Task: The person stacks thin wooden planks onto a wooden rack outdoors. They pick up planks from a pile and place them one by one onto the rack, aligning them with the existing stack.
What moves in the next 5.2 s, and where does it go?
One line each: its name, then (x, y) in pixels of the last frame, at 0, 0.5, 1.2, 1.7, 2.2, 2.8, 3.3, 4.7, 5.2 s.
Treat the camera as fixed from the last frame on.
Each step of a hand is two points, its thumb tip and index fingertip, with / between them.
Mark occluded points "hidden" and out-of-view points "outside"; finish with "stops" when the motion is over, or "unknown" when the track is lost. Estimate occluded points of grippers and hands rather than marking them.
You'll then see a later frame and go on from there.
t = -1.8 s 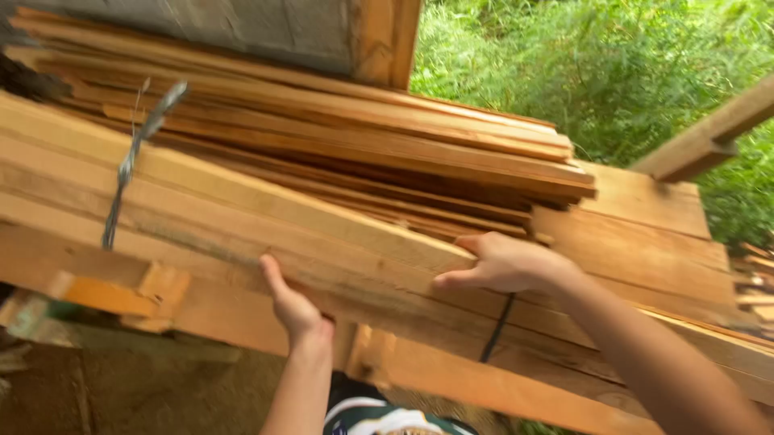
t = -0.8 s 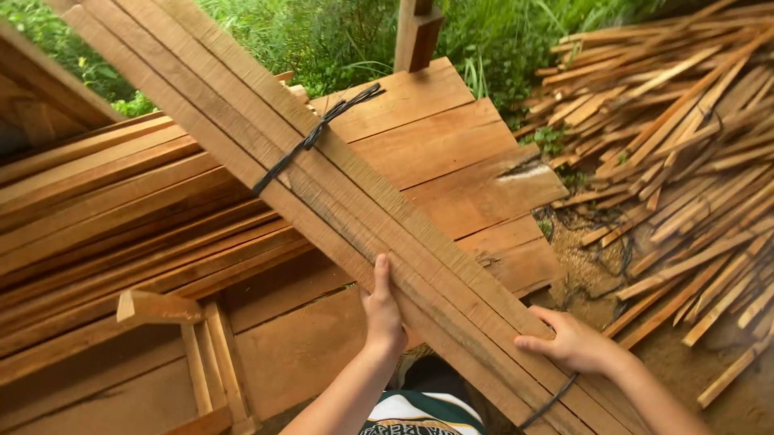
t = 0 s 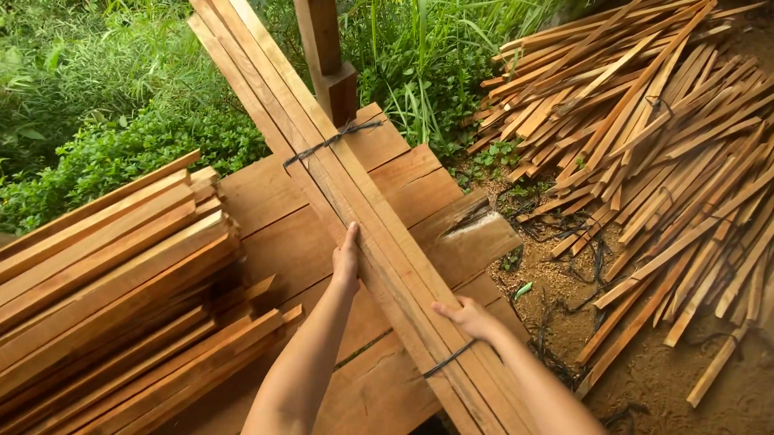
tied bundle of wooden planks: (385, 242) (374, 246) (379, 254) (378, 249) (377, 246) (384, 258) (379, 250) (393, 246) (420, 220)
left hand: (355, 224)/(352, 241) (354, 220)/(349, 241) (356, 233)/(337, 238) (388, 278)/(369, 284) (405, 289)/(381, 277) (411, 304)/(384, 291) (425, 338)/(399, 328) (359, 347)/(348, 333) outside
right hand: (427, 305)/(438, 309) (428, 299)/(438, 304) (432, 303)/(440, 310) (444, 308)/(451, 300) (442, 300)/(445, 297) (452, 318)/(468, 306) (457, 340)/(471, 335) (450, 349)/(472, 325) outside/(306, 421)

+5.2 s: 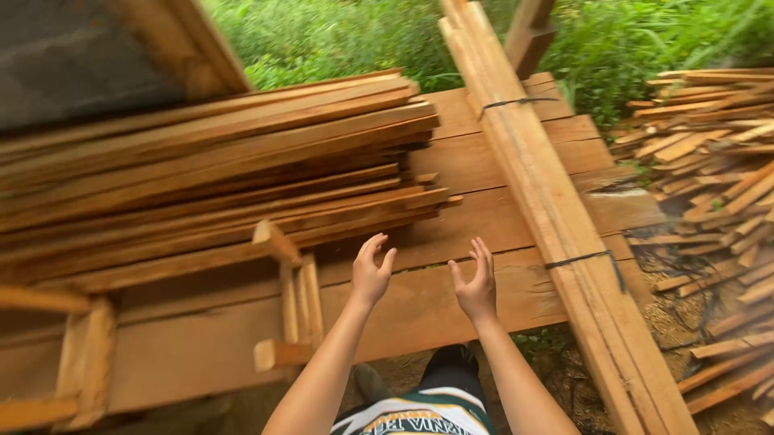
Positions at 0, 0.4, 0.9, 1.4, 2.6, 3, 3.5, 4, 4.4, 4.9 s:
thin brown wooden plank: hidden hidden hidden hidden (184, 289) (184, 289) (184, 289) (184, 289) (184, 289) (212, 290)
long wooden plank with tapered end: hidden hidden (196, 268) (196, 268) (196, 268) (196, 268) (203, 276) (192, 259) (183, 245) (184, 244)
left hand: (393, 250)/(387, 236) (328, 274)/(320, 257) (230, 309)/(225, 294) (118, 339)/(120, 325) (155, 299)/(149, 282) (164, 296)/(154, 276) (177, 295)/(169, 278) (157, 273)/(156, 263) (149, 263)/(143, 245) (176, 312)/(171, 286)
right hand: (449, 265)/(470, 241) (390, 294)/(405, 264) (322, 311)/(332, 283) (184, 342)/(190, 318) (205, 277)/(221, 259) (230, 278)/(241, 255) (248, 277)/(252, 259) (241, 260)/(239, 245) (229, 236)/(232, 229) (243, 296)/(239, 267)

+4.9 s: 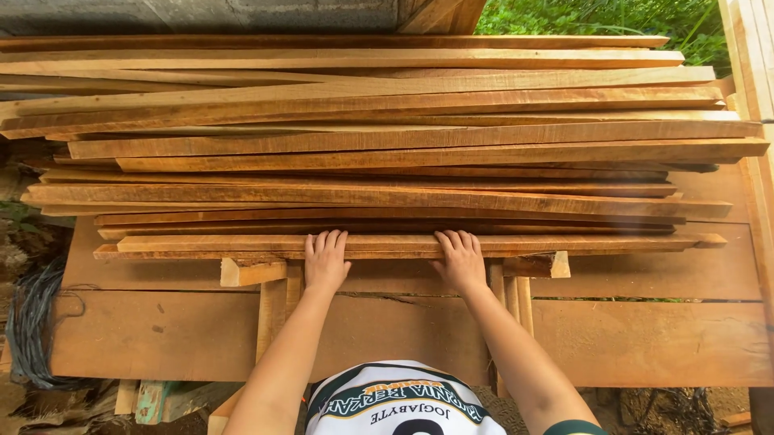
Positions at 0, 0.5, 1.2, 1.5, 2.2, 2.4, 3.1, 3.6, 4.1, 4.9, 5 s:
thin orange wooden plank: (399, 245) (391, 240) (399, 318) (384, 299) (381, 299) (383, 302) (389, 348) (391, 353) (387, 360) stops
thin brown wooden plank: (406, 254) (408, 229) (406, 304) (401, 287) (405, 283) stops
left hand: (348, 264)/(344, 234) (339, 247)/(337, 218) (327, 327)/(325, 296) (337, 305)/(333, 289) (357, 323)/(354, 289) (358, 323)/(356, 293) (355, 354)/(348, 336) (351, 360)/(345, 342) (361, 366)/(360, 350) stops
right hand: (436, 265)/(439, 234) (446, 252)/(446, 223) (467, 333)/(463, 295) (444, 309)/(441, 280) (434, 318)/(447, 286) (438, 322)/(445, 296) (439, 357)/(441, 340) (435, 365)/(440, 345) (434, 372)/(451, 355) (428, 362)/(440, 351) (428, 364)/(440, 352)

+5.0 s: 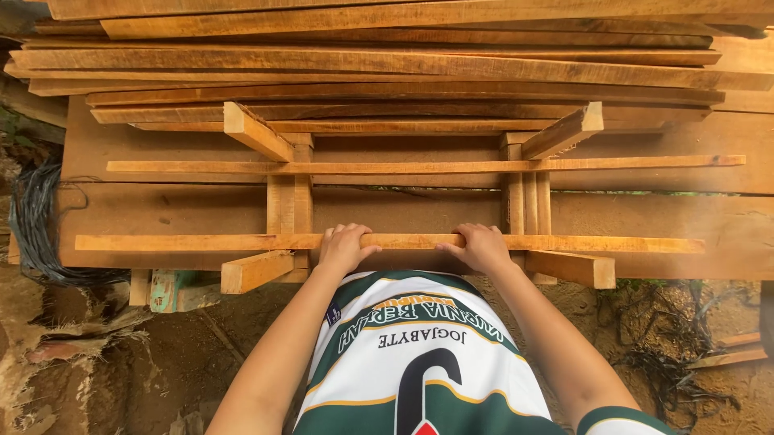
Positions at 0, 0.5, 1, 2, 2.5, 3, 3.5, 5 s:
thin orange wooden plank: (392, 242) (390, 244) (394, 243) (393, 245) (393, 245) (394, 247) (391, 245) (389, 188)
thin brown wooden plank: (423, 167) (423, 167) (423, 167) (426, 225) (429, 214) (426, 231) (422, 229) (414, 241)
left hand: (375, 249)/(370, 233) (380, 256)/(370, 241) (376, 253)/(374, 238) (376, 253)/(368, 208) (376, 254)/(366, 202) (372, 254)/(366, 225) (372, 262)/(369, 221) (371, 251)/(362, 235)
right hand: (441, 245)/(453, 237) (440, 254)/(457, 238) (430, 216)/(439, 201) (415, 228)/(418, 218) (408, 225)/(422, 209) (406, 236)/(426, 233) (414, 259)/(423, 227) (421, 245)/(431, 232)

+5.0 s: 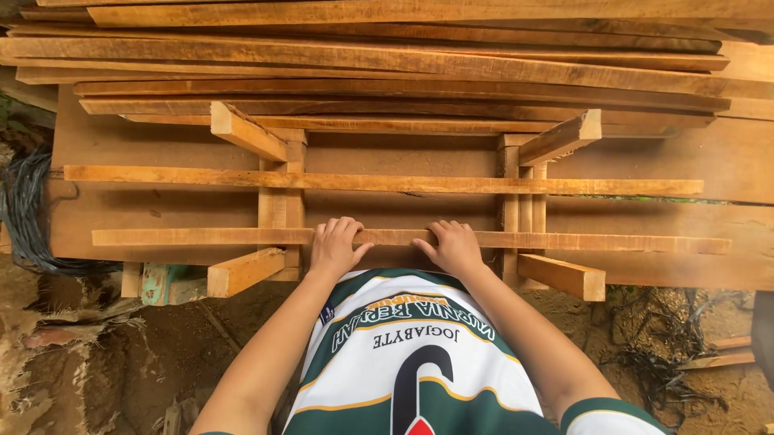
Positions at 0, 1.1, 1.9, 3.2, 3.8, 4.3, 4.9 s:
thin orange wooden plank: (387, 184) (391, 231) (394, 226) (395, 232) stops
long wooden plank with tapered end: (389, 58) (389, 58) (389, 58) (389, 58) (389, 58) (399, 74) (398, 137)
left hand: (368, 248)/(359, 231) (372, 256)/(356, 225) (372, 258)/(356, 215) (374, 255)/(353, 230) (368, 212)/(352, 202) (340, 97)/(324, 59) (343, 79)/(320, 47)
right hand: (418, 242)/(429, 229) (411, 237)/(417, 227) (415, 237)/(422, 221) (403, 241)/(428, 234) (416, 191)/(429, 174) (451, 95)/(468, 55) (455, 81)/(477, 49)

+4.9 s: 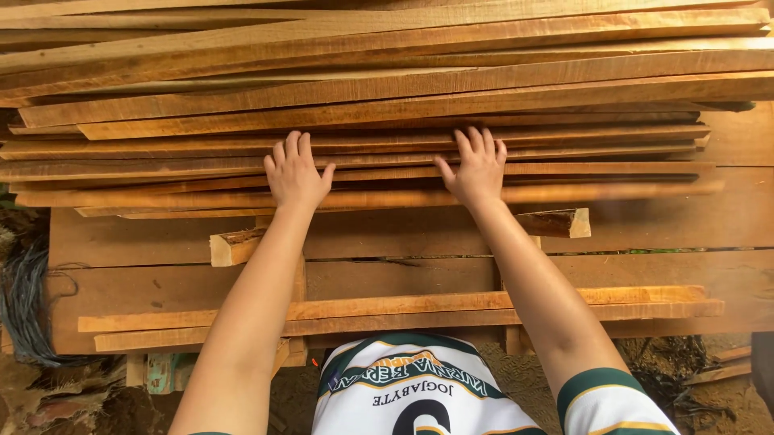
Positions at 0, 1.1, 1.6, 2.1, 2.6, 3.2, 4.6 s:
thin dark-faced wooden plank: (385, 143) (403, 177) (396, 290) (390, 268) (390, 277) (389, 291) (391, 290)
left hand: (330, 166)/(305, 138) (340, 197)/(333, 171) (339, 309)/(333, 283) (356, 280)/(347, 260) (360, 287)/(348, 269) (371, 327)/(351, 290) (358, 331)/(345, 280)
right hand: (438, 160)/(457, 131) (466, 197)/(480, 167) (445, 309)/(455, 283) (420, 280)/(434, 259) (415, 287)/(426, 269) (403, 296)/(419, 283) (395, 307)/(412, 282)

